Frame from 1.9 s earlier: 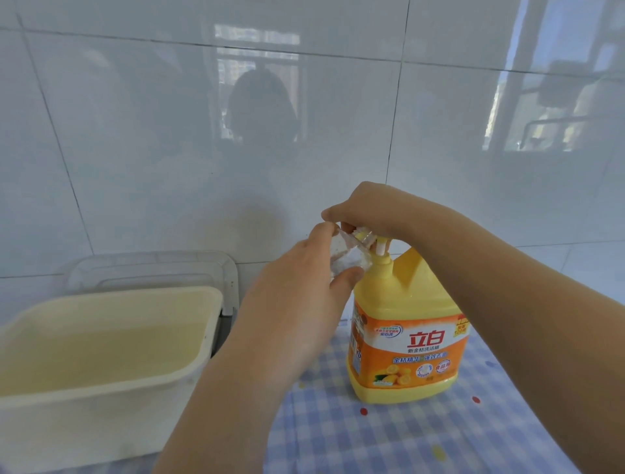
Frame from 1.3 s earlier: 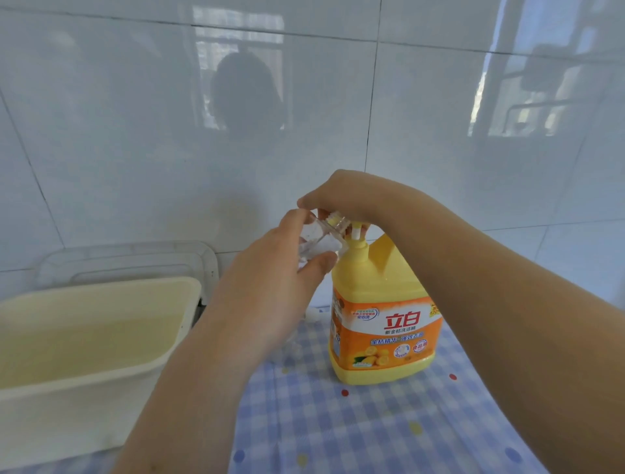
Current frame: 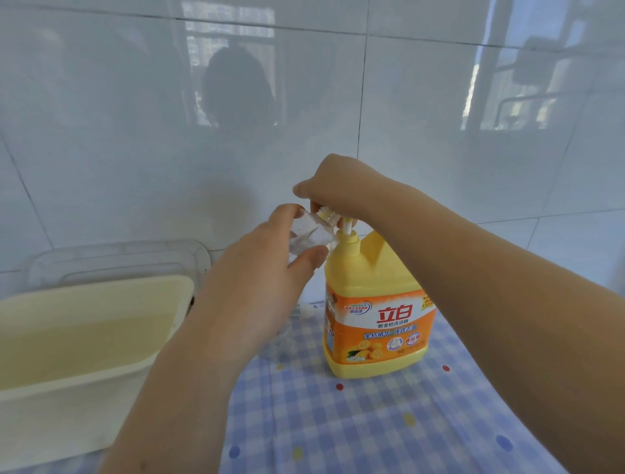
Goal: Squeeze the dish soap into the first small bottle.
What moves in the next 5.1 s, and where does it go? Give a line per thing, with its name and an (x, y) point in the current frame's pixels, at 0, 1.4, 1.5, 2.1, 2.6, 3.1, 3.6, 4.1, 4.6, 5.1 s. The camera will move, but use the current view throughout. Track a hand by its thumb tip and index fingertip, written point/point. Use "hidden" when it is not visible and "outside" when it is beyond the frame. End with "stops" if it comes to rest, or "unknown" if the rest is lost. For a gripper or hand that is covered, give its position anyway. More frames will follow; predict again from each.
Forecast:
left hand: (330, 244)/(311, 207) (329, 253)/(312, 226) (329, 254)/(312, 225) (331, 245)/(311, 212) (331, 255)/(313, 227) (330, 254)/(312, 221) (331, 244)/(312, 210) (331, 248)/(313, 216) (331, 254)/(314, 226) (332, 242)/(313, 210)
right hand: (307, 190)/(317, 208) (295, 208)/(309, 219) (295, 208)/(310, 220) (295, 200)/(315, 215) (295, 209)/(312, 221) (294, 208)/(311, 220) (296, 200)/(316, 216) (293, 202)/(315, 219) (294, 209)/(311, 222) (303, 194)/(315, 215)

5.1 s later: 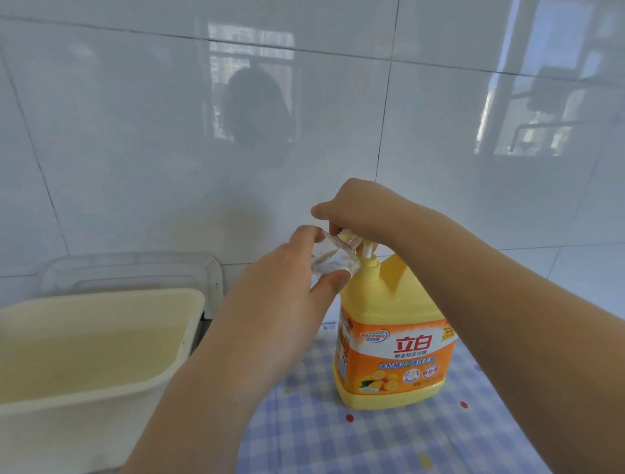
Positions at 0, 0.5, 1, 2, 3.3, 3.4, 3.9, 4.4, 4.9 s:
left hand: (352, 265)/(333, 231) (351, 270)/(333, 236) (349, 281)/(332, 252) (352, 266)/(335, 231) (352, 266)/(335, 231) (354, 265)/(336, 228) (352, 265)/(336, 233) (349, 274)/(334, 244) (347, 273)/(333, 241)
right hand: (322, 213)/(332, 235) (314, 221)/(334, 239) (313, 229)/(327, 240) (318, 217)/(333, 236) (322, 219)/(332, 236) (322, 215)/(331, 237) (319, 218)/(334, 234) stops

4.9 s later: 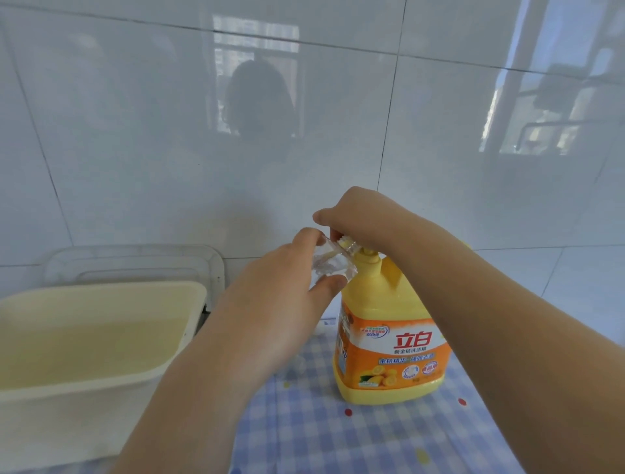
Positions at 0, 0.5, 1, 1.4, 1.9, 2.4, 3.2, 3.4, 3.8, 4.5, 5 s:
left hand: (348, 269)/(335, 237) (354, 259)/(337, 223) (351, 263)/(336, 227) (350, 273)/(336, 241) (352, 259)/(334, 219) (349, 259)/(333, 222) (347, 270)/(332, 238) (347, 270)/(331, 235) (352, 258)/(335, 221) (349, 269)/(335, 236) (350, 274)/(334, 241)

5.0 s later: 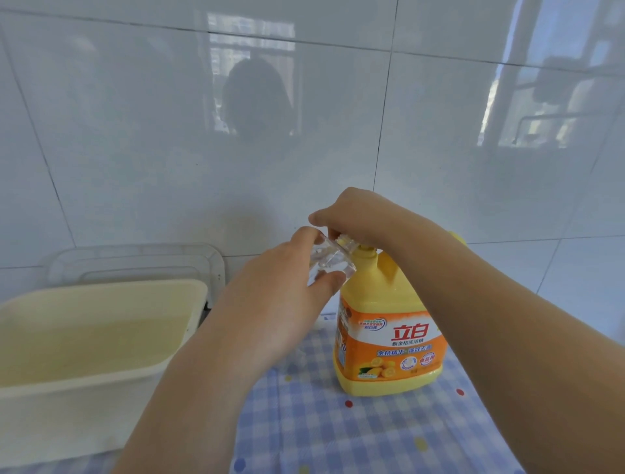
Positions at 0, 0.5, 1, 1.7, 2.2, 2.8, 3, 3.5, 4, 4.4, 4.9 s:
left hand: (346, 268)/(330, 236) (347, 255)/(331, 224) (346, 257)/(331, 227) (344, 267)/(328, 239) (348, 251)/(331, 218) (343, 259)/(328, 230) (342, 267)/(327, 239) (343, 264)/(328, 235) (346, 253)/(331, 221) (346, 257)/(332, 227) (344, 269)/(329, 238)
right hand: (316, 220)/(329, 233) (329, 205)/(333, 224) (320, 210)/(331, 227) (323, 214)/(332, 227) (329, 208)/(334, 228) (320, 214)/(334, 229) (324, 220)/(336, 228) (327, 218)/(336, 226) (333, 205)/(335, 217) (318, 215)/(335, 227) (324, 222)/(337, 228)

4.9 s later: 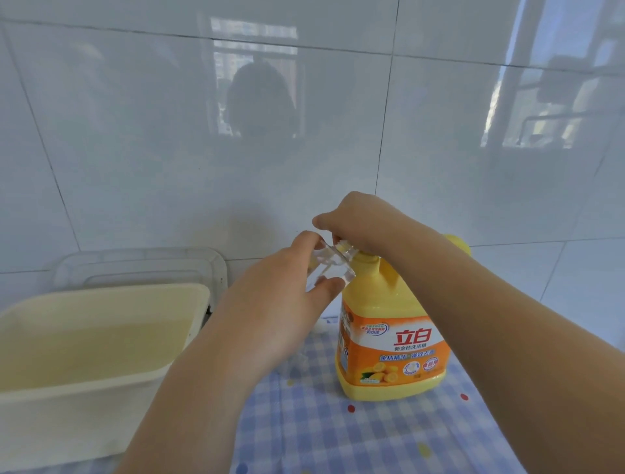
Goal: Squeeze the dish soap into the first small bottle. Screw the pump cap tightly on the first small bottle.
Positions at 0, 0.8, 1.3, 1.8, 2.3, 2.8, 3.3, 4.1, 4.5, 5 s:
small clear square bottle: (325, 268) (327, 258) (325, 257) (323, 258) (309, 295) (290, 379) (276, 432) (271, 446) (270, 449) outside
left hand: (346, 273)/(331, 242) (348, 259)/(332, 225) (345, 257)/(329, 229) (345, 256)/(328, 230) (328, 288)/(315, 257) (297, 368)/(284, 333) (282, 430)/(272, 387) (272, 448)/(261, 393) (277, 449)/(268, 402) outside/(218, 432)
right hand: (326, 225)/(339, 232) (329, 208)/(338, 229) (331, 192)/(333, 218) (329, 186)/(334, 214) (346, 160)/(347, 177) (353, 269)/(337, 270) (307, 387)/(294, 395) (304, 404)/(292, 412) (303, 408)/(288, 415) (261, 433)/(240, 444)

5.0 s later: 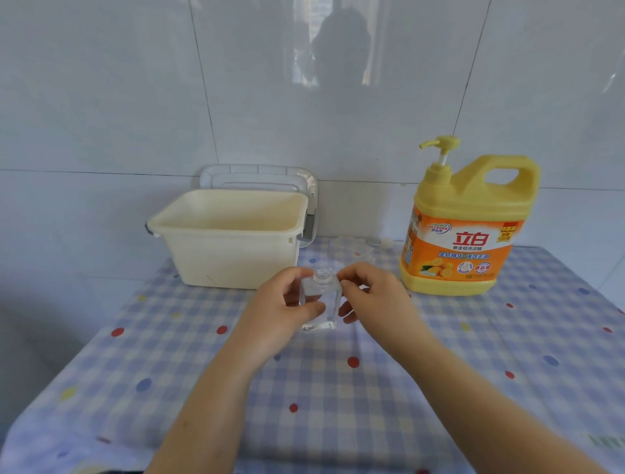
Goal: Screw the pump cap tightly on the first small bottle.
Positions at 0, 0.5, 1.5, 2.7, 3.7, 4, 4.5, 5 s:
small clear square bottle: (319, 301) (283, 318) stops
translucent white pump cap with tube: hidden hidden hidden (283, 225) (282, 276) stops
left hand: (322, 304)/(319, 273) (287, 322)/(284, 290) (287, 328)/(287, 294) (285, 327)/(281, 297) (287, 326)/(284, 296) (285, 325)/(283, 293) (285, 325)/(282, 298) (285, 325)/(283, 300)
right hand: (346, 280)/(332, 283) (309, 288)/(294, 293) (294, 291)/(288, 282) (277, 239)/(275, 222) (278, 294)/(268, 277) (273, 300)/(278, 285) (262, 297)/(281, 282) (258, 298)/(276, 261)

